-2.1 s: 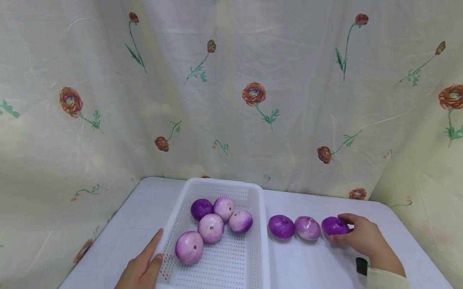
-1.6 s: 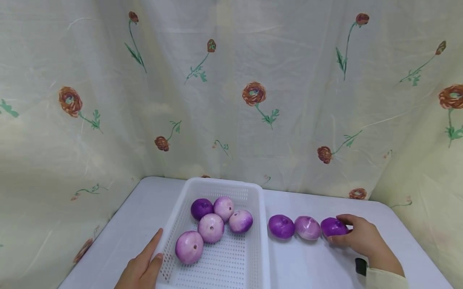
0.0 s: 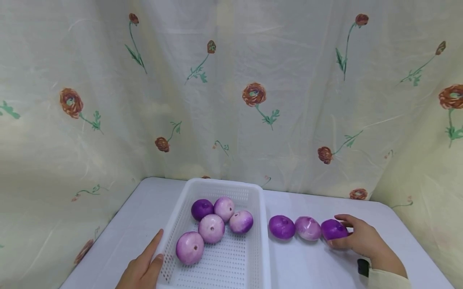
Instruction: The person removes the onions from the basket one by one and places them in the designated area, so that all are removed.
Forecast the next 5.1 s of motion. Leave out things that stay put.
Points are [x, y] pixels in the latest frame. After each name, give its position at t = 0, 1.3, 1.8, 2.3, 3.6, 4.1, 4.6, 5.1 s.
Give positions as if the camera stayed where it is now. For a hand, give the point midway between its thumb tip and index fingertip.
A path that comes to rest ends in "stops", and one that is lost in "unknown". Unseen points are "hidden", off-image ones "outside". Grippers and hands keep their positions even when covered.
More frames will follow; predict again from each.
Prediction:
right hand: [330, 223] [320, 201] [296, 201] [272, 208] [245, 209] [240, 209] [243, 216] [245, 219]

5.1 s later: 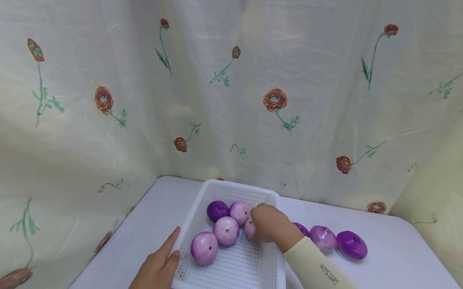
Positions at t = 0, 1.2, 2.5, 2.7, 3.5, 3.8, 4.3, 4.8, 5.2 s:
pale onion with purple patch: [255, 228] [255, 226] [295, 231] [304, 238] [315, 244] [305, 249] [298, 254] stops
right hand: [259, 223] [259, 222] [294, 227] [302, 232] [311, 237] [304, 242] [298, 247] stops

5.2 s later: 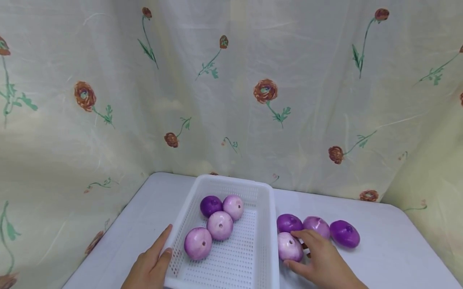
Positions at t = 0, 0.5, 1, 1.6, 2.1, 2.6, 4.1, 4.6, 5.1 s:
right hand: [288, 242] [289, 242] [290, 245] [289, 246] [290, 245] [300, 239] [301, 231] [277, 225] [236, 219]

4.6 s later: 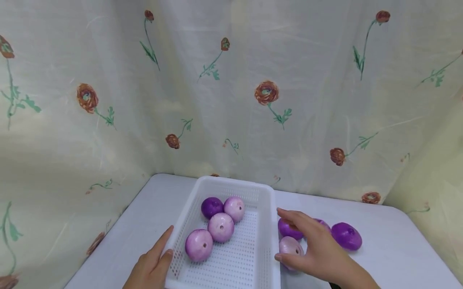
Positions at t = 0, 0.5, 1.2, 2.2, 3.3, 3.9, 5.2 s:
large pinkish-purple onion: [199, 245] [199, 245] [199, 245] [197, 248] [201, 249] [227, 229] [333, 246]
right hand: [278, 226] [237, 221] [207, 230] [209, 239] [212, 241] [231, 225] [325, 235]

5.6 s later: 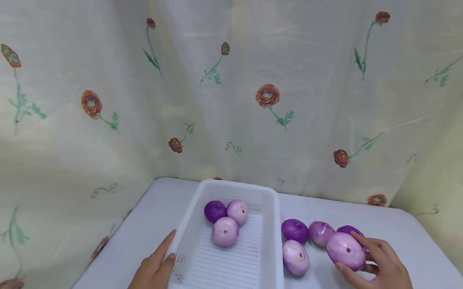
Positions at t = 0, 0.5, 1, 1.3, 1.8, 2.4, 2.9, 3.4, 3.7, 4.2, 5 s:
large pinkish-purple onion: [346, 251] [342, 251] [339, 252] [334, 255] [331, 258] [329, 259] [329, 260] stops
right hand: [339, 240] [336, 241] [336, 246] [331, 250] [329, 253] [329, 254] [330, 256] [331, 256] [331, 257] [331, 258] [342, 248]

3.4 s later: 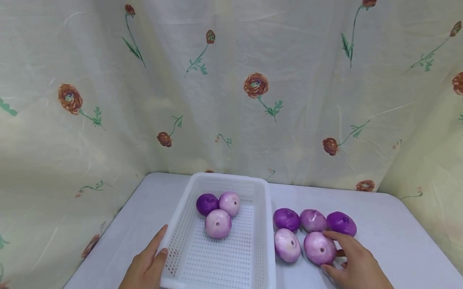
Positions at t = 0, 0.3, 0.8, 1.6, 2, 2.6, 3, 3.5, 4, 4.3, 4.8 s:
right hand: [322, 243] [322, 244] [321, 245] [332, 235] [329, 232] [318, 230] [294, 219] [254, 211] [222, 212] [222, 212] [219, 215]

